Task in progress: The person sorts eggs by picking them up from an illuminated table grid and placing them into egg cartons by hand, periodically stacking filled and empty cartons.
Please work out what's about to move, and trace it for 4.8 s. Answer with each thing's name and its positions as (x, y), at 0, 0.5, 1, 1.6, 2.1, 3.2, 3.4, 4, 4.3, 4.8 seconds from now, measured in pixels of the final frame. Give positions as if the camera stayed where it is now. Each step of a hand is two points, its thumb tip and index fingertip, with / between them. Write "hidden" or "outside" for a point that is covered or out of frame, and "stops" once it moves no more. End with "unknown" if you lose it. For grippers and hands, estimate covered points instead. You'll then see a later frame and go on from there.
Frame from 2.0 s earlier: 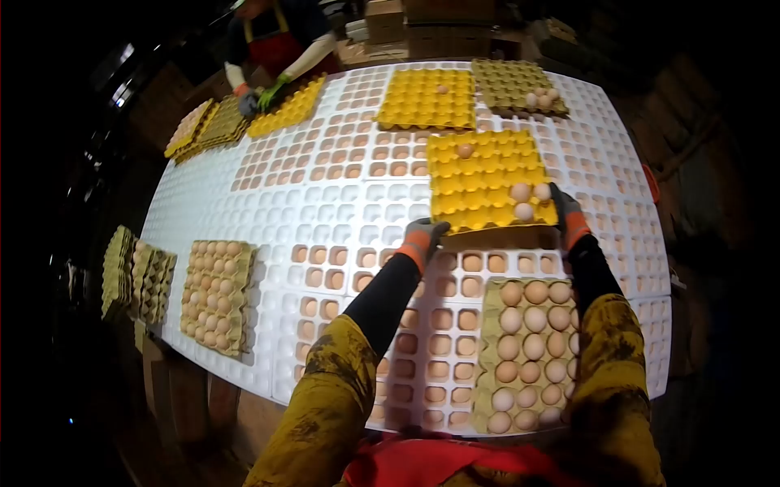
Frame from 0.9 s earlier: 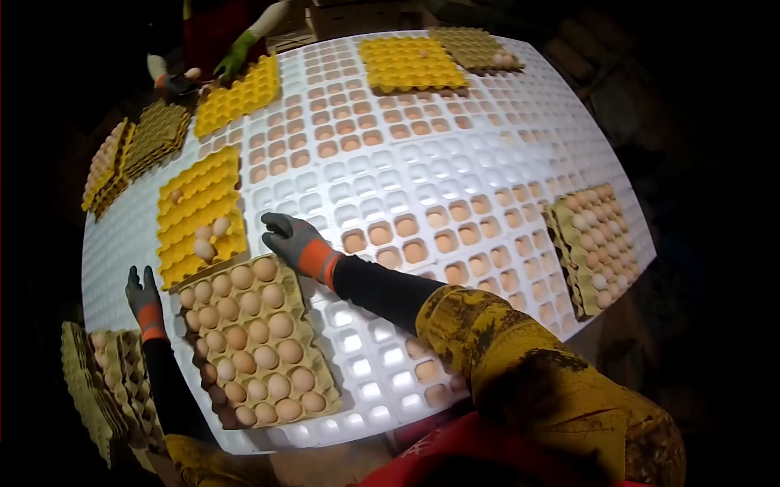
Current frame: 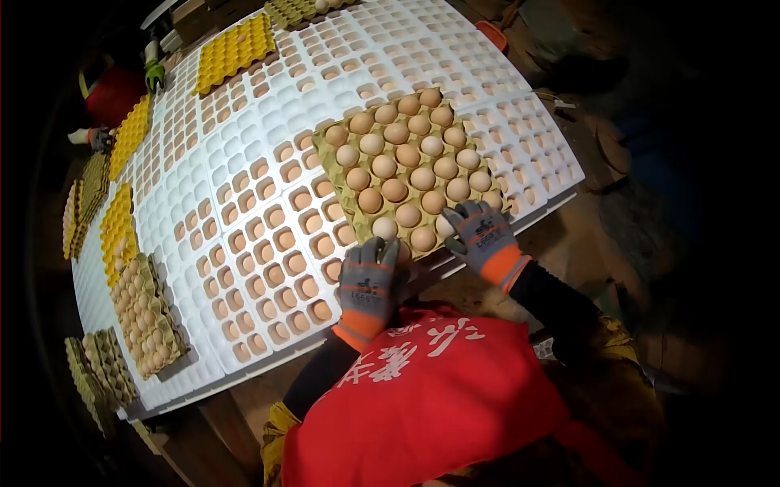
handful of eggs: (397, 252) (385, 246) (371, 238) (249, 185) (199, 162) (211, 142) (211, 142) hidden hidden hidden
handful of eggs: (448, 224) (473, 191) (460, 155) (420, 161) (249, 124) (249, 99) hidden hidden hidden hidden
handful of eggs: hidden hidden hidden hidden hidden hidden hidden hidden (386, 209) (466, 187)
handful of eggs: hidden hidden hidden hidden hidden hidden hidden hidden (489, 193) (532, 171)
left hand: (406, 273)/(396, 236) (421, 251)/(411, 228) (369, 223)/(382, 199) (407, 210)/(398, 198) (200, 164)/(194, 160) (190, 152)/(188, 142) (200, 147)/(198, 137) (224, 169)/(222, 154) (395, 224)/(393, 184) (465, 192)/(464, 176)
right hand: (454, 240)/(450, 213) (453, 204)/(445, 175) (465, 169)/(452, 153) (425, 171)/(417, 148) (239, 135)/(251, 118) (271, 80)/(268, 75) (253, 103)/(253, 94) (381, 70)/(374, 64) (510, 199)/(501, 182) (537, 179)/(525, 160)

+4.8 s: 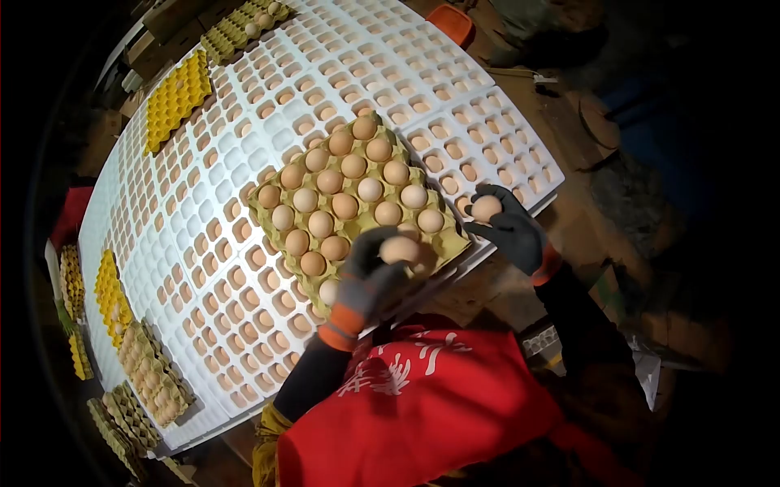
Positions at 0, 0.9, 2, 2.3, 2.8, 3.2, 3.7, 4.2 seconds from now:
handful of eggs: (400, 251) hidden (214, 157) (200, 176) (209, 171) hidden hidden hidden
handful of eggs: (486, 208) (413, 193) (247, 126) (272, 110) hidden hidden hidden hidden
handful of eggs: hidden hidden hidden hidden hidden (385, 169) (396, 169) (370, 188)
left hand: (398, 260)/(397, 236) (394, 218)/(384, 206) (221, 165)/(218, 155) (207, 177)/(198, 156) (202, 172)/(195, 157) (194, 189)/(182, 180) (344, 261)/(342, 241) (348, 214)/(347, 194)
right hand: (491, 219)/(480, 190) (428, 209)/(411, 181) (241, 137)/(243, 127) (259, 99)/(261, 97) (282, 101)/(278, 84) (446, 164)/(441, 141) (403, 184)/(391, 154) (383, 200)/(369, 175)

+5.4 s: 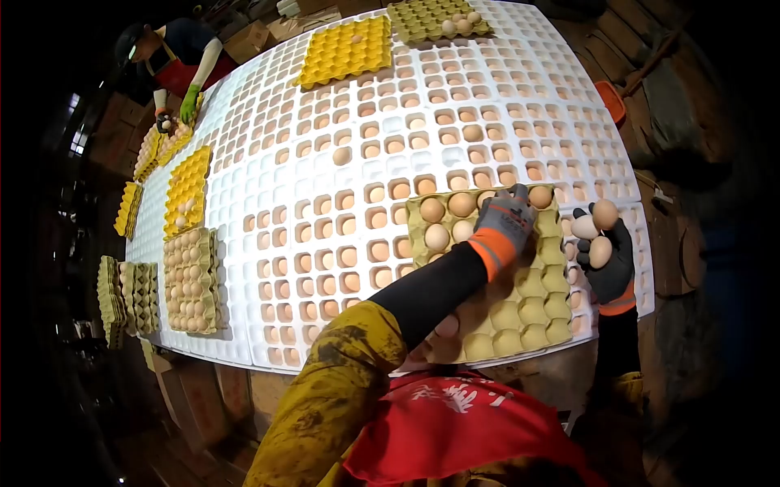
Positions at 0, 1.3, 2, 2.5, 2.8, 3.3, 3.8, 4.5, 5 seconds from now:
handful of eggs: hidden hidden (469, 258) (479, 264) (471, 239) (459, 203) (316, 191) (318, 158) (264, 186)
handful of eggs: hidden hidden (537, 193) (552, 202) (538, 194) (504, 228) (457, 144) (362, 123) (288, 165)
left hand: (526, 226)/(522, 216) (308, 181)/(308, 160) (388, 201)/(392, 175) (482, 277)/(491, 252) (471, 252)/(477, 228) (453, 208)/(457, 188) (320, 193)/(313, 187) (321, 157)/(310, 145) (269, 181)/(257, 167)
right hand: (600, 233)/(593, 209) (396, 149)/(394, 134) (563, 219)/(561, 190) (552, 210)/(546, 190) (540, 204)/(537, 182) (505, 239)/(508, 206) (446, 157)/(453, 139) (352, 110)/(349, 108) (280, 172)/(280, 157)

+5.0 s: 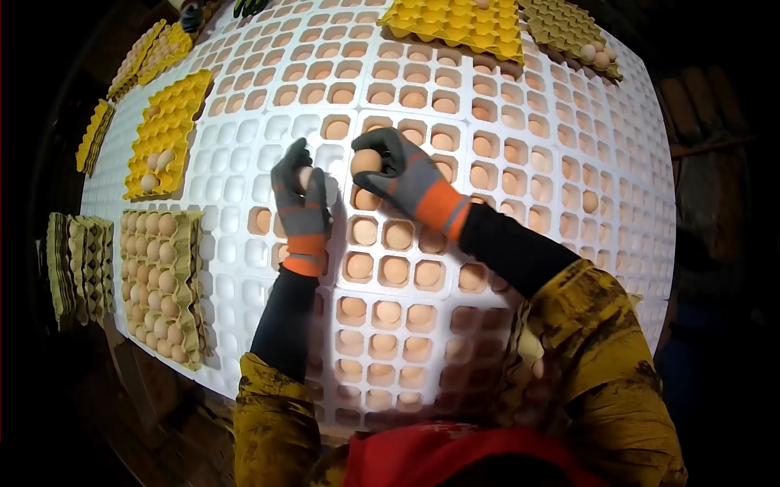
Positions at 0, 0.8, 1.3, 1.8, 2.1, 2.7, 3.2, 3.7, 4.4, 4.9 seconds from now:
handful of eggs: hidden (534, 327) (519, 307) (492, 282) (499, 322) (400, 293) (304, 259) (280, 238) hidden hidden
handful of eggs: (600, 305) (600, 305) (605, 309) (527, 414) (599, 400) (610, 370) (418, 289) (289, 187) hidden hidden
left hand: (318, 175)/(300, 143) (349, 204)/(335, 176) (556, 367)/(582, 348) (560, 371)/(562, 346) (529, 408)/(545, 392) (550, 295)/(546, 291) (254, 296)/(288, 284) (257, 269)/(242, 242) (281, 154)/(277, 128) (483, 412)/(476, 376)
right hand: (356, 178)/(358, 145) (584, 215)/(580, 209) (610, 328)/(618, 309) (529, 436)/(543, 414) (617, 414)/(614, 382) (629, 381)/(616, 363) (416, 318)/(399, 277) (269, 196)/(277, 171) (291, 127)/(293, 103) (623, 374)/(633, 363)

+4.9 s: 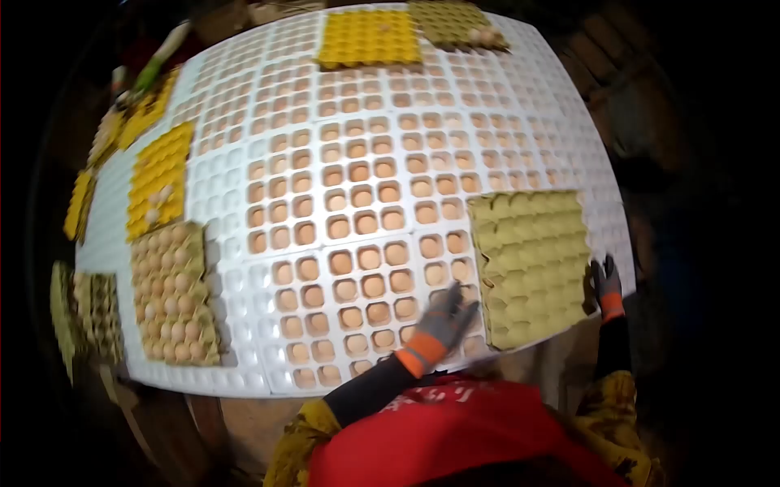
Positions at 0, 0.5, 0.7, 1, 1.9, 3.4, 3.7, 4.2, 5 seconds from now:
olive cardboard egg tray: (534, 265) (443, 267) (155, 347) hidden (65, 321) stops
olive cardboard egg tray: hidden hidden (520, 233) (520, 233) (520, 233) (405, 270) (332, 272) stops
brown egg: hidden hidden hidden hidden hidden (183, 291) (183, 291) (183, 291) (164, 306)
left hand: (471, 306)/(454, 283) (377, 400)/(340, 354) (212, 471)/(170, 453) (163, 444)/(150, 433) (150, 420)/(143, 410) (349, 325)/(331, 291) (274, 323)/(269, 294) (126, 317)/(121, 303) (128, 311)/(139, 300)
right hand: (596, 260)/(601, 250) (549, 289)/(558, 241) (298, 353)/(280, 278) unknown

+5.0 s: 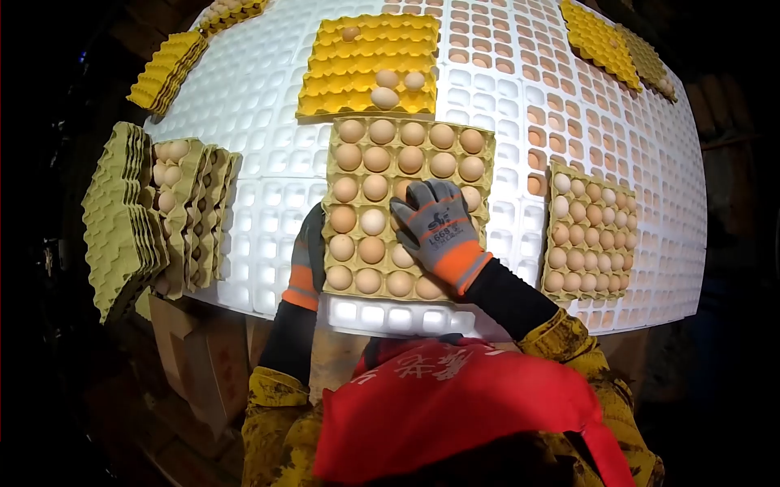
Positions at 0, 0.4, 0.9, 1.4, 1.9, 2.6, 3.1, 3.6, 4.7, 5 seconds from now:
brown egg: (408, 220) (471, 200) (449, 288) (488, 306) (474, 342) (460, 347) hidden hidden hidden hidden
brown egg: (342, 218) (345, 216) (385, 235) (482, 273) (461, 315) hidden hidden hidden hidden hidden
left hand: (318, 214)/(332, 201) (354, 228)/(337, 205) (358, 229)/(390, 249) (379, 170)/(381, 148) (315, 320)/(313, 301) (406, 400)/(402, 394) (413, 395)/(406, 390) (409, 385)/(404, 381) (318, 325)/(301, 304) (314, 211)/(330, 211)
right hand: (402, 230)/(397, 199) (475, 213)/(476, 194) (440, 277)/(437, 239) (488, 291)/(479, 258) (470, 341)/(454, 314) (458, 337)/(456, 331) (504, 258)/(505, 255) (512, 244)/(514, 236) (512, 306)/(510, 277) (488, 205)/(476, 193)

